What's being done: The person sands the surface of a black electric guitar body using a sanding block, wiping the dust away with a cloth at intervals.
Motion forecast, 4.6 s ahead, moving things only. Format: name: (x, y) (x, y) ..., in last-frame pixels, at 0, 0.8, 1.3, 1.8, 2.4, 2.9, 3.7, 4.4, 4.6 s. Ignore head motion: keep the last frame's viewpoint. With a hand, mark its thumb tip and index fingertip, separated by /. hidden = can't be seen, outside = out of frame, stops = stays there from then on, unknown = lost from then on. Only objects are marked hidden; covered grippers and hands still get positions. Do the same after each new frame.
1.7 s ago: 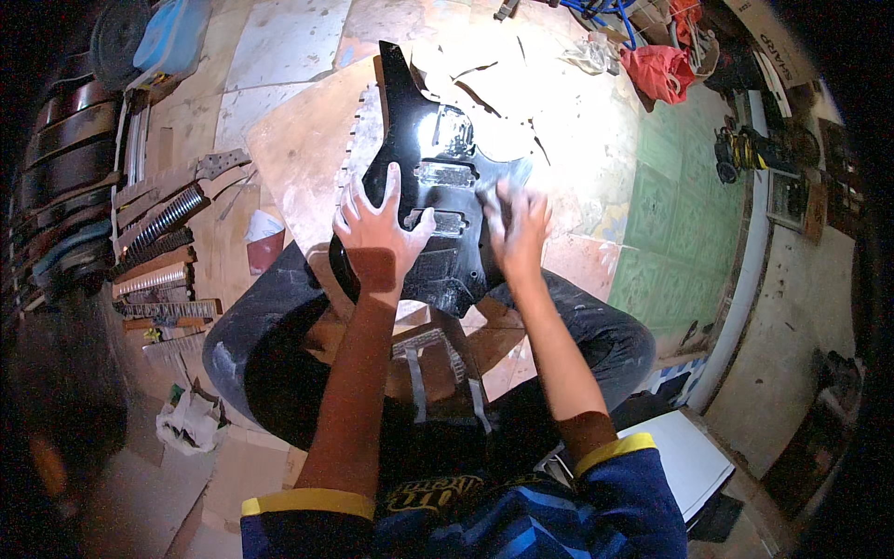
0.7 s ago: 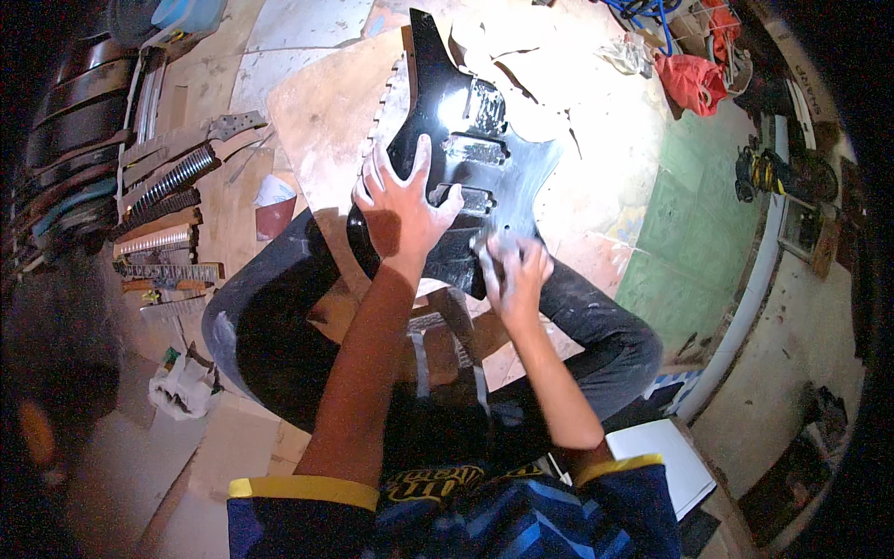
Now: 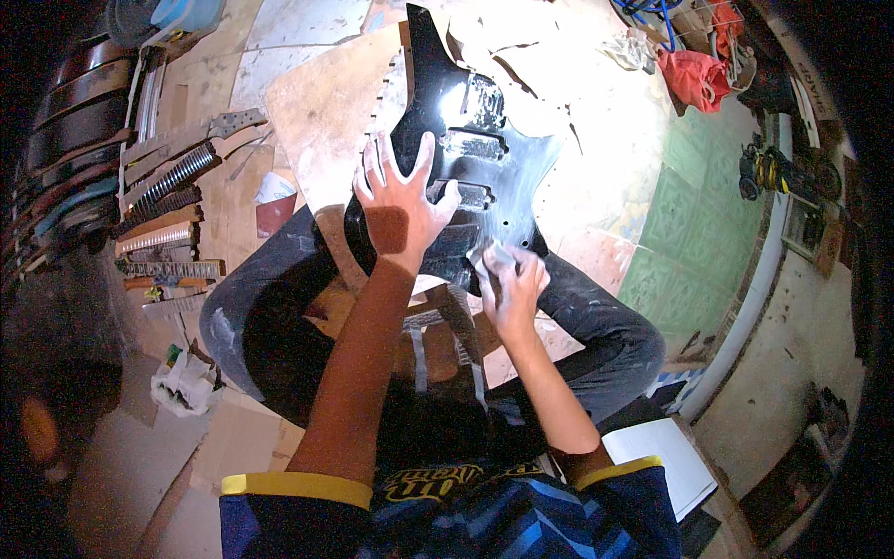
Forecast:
black electric guitar body: (455, 173) (459, 174) (458, 174) (455, 172) (454, 173) (455, 175) (460, 192) stops
sanding block wrapped in sandpaper: (496, 260) (496, 224) (498, 241) (505, 236) (492, 247) (501, 226) (550, 284) (539, 297) (534, 298)
left hand: (449, 182)/(430, 134) (453, 186)/(433, 139) (455, 182)/(433, 136) (452, 183)/(430, 134) (453, 182)/(430, 134) (455, 185)/(431, 138) (467, 201)/(453, 150) (530, 287)/(529, 257) (524, 290)/(525, 265)
right hand: (483, 272)/(484, 249) (482, 236)/(487, 213) (485, 255)/(488, 232) (491, 250)/(497, 227) (487, 262)/(482, 240) (485, 247)/(484, 223) (543, 293)/(566, 272) (568, 284)/(542, 265) (569, 279)/(530, 265)

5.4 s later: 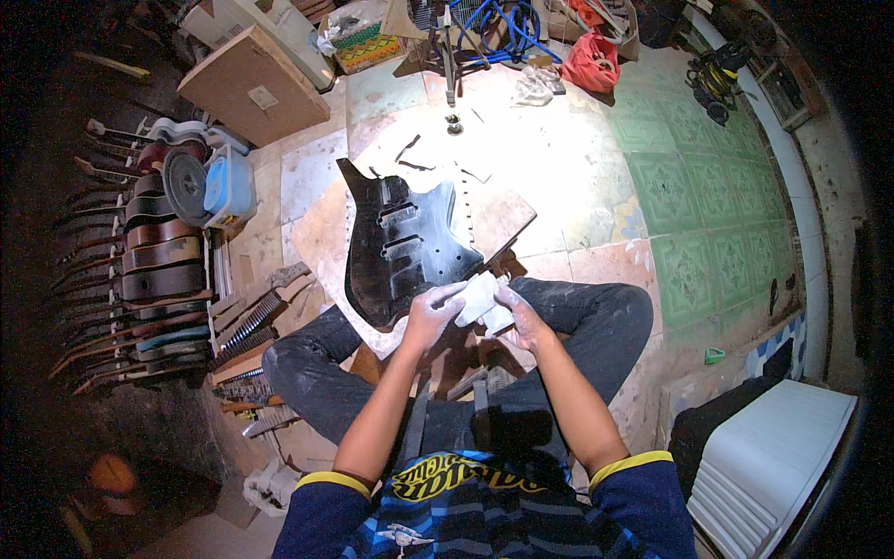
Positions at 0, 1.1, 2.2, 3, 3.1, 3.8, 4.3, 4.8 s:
right hand: (496, 283)/(477, 284) (488, 289)/(476, 288) (482, 295)/(471, 293) (483, 293)/(469, 300) (485, 292)/(469, 301) (484, 295)/(468, 299) (468, 309)/(473, 287) (470, 310)/(483, 278)

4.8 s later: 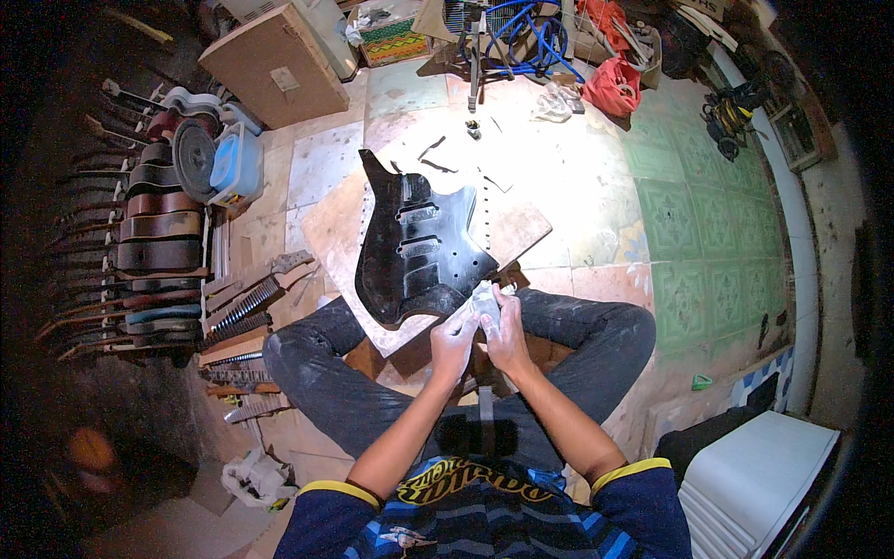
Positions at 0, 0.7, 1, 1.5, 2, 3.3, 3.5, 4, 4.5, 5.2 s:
sanding block wrapped in sandpaper: (485, 303) (484, 308) (481, 312) (514, 280) (495, 237) (501, 238) (497, 275) (500, 265) (493, 251) (484, 232)
left hand: (477, 317)/(476, 305) (480, 316)/(469, 310) (474, 313)/(456, 298) (410, 254)/(376, 235) (409, 264)/(364, 251) (448, 272)/(430, 231) (446, 272)/(428, 231) (447, 272)/(429, 232) stops
right hand: (483, 315)/(498, 286) (482, 321)/(491, 296) (472, 326)/(486, 294) (503, 285)/(522, 265) (494, 255)/(493, 226) (497, 257)/(498, 235) (493, 277)/(494, 257) (492, 284)/(502, 266) (489, 259)/(489, 236) (484, 253)/(483, 230)

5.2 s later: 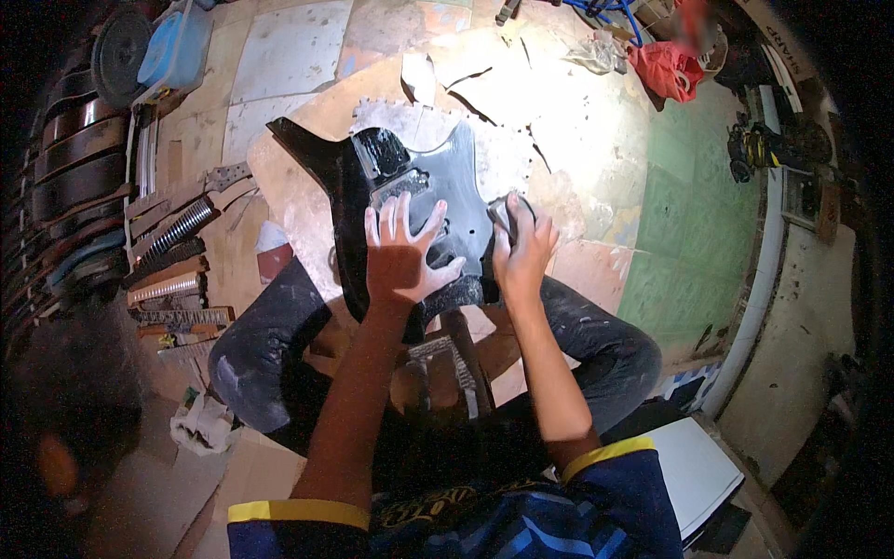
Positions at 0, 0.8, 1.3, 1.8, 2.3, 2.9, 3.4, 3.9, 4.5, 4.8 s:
sanding block wrapped in sandpaper: (508, 215) (502, 259) (505, 233) (501, 235) (502, 263) (496, 258) (499, 248) (504, 257) (523, 231) (525, 218)
left hand: (456, 263)/(443, 204) (455, 262)/(440, 203) (459, 258)/(444, 200) (454, 259)/(438, 201) (461, 257)/(444, 199) (452, 249)/(440, 201) stops
right hand: (501, 240)/(509, 213) (493, 268)/(499, 241) (496, 245)/(502, 215) (493, 253)/(497, 223) (495, 268)/(497, 238) (487, 272)/(490, 241) (497, 263)/(499, 236) (493, 272)/(501, 246) (512, 252)/(522, 222) (514, 239)/(525, 216)

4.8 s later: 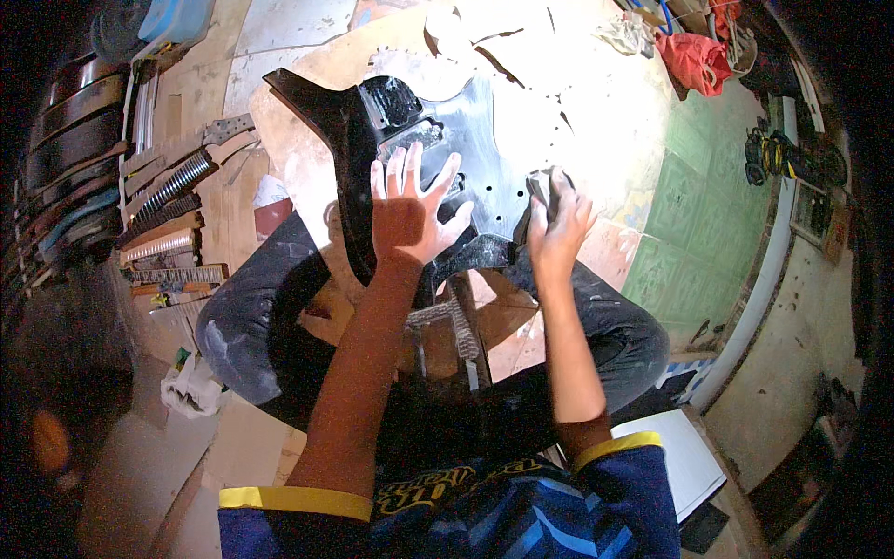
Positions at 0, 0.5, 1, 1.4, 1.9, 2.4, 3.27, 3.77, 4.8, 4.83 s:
sanding block wrapped in sandpaper: (545, 187) (520, 236) (550, 192) (538, 216) (553, 181) (531, 185) (534, 196) (515, 228) (474, 208) (485, 232)
left hand: (464, 206)/(455, 157) (467, 207)/(458, 158) (469, 207)/(459, 158) (467, 208)/(458, 159) (468, 207)/(458, 158) (465, 208)/(455, 156) (464, 206)/(454, 155) (462, 205)/(453, 155) (435, 205)/(439, 154) (435, 206)/(439, 155)
right hand: (532, 207)/(544, 185) (521, 238)/(531, 219) (538, 212)/(551, 190) (531, 223)/(544, 203) (544, 203)/(562, 177) (520, 202)/(529, 171) (520, 221)/(527, 196) (513, 231)/(521, 204) (476, 226)/(469, 192) (479, 240)/(474, 208)

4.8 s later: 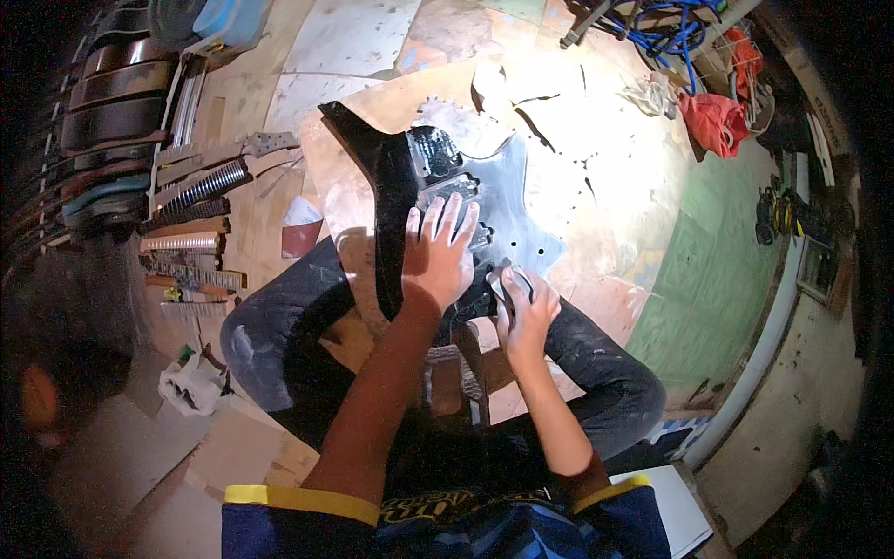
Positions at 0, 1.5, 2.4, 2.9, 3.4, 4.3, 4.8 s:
black electric guitar body: (453, 229) (453, 224) (449, 225) (453, 226) (440, 221) stops
sanding block wrapped in sandpaper: (507, 282) (557, 244) (540, 275) (562, 221) (485, 292) (622, 302) (612, 297)
left hand: (463, 252)/(473, 205) (463, 242)/(471, 195) (461, 239)/(469, 197) (463, 236)/(471, 198) (465, 225)/(458, 181) (447, 137)/(419, 105) (500, 195)/(492, 148)
right hand: (501, 289)/(500, 259) (550, 260)/(560, 236) (535, 284)/(542, 260) (555, 231)/(566, 209) (487, 305)/(487, 283) (612, 307)/(640, 285) (600, 301)/(628, 278)

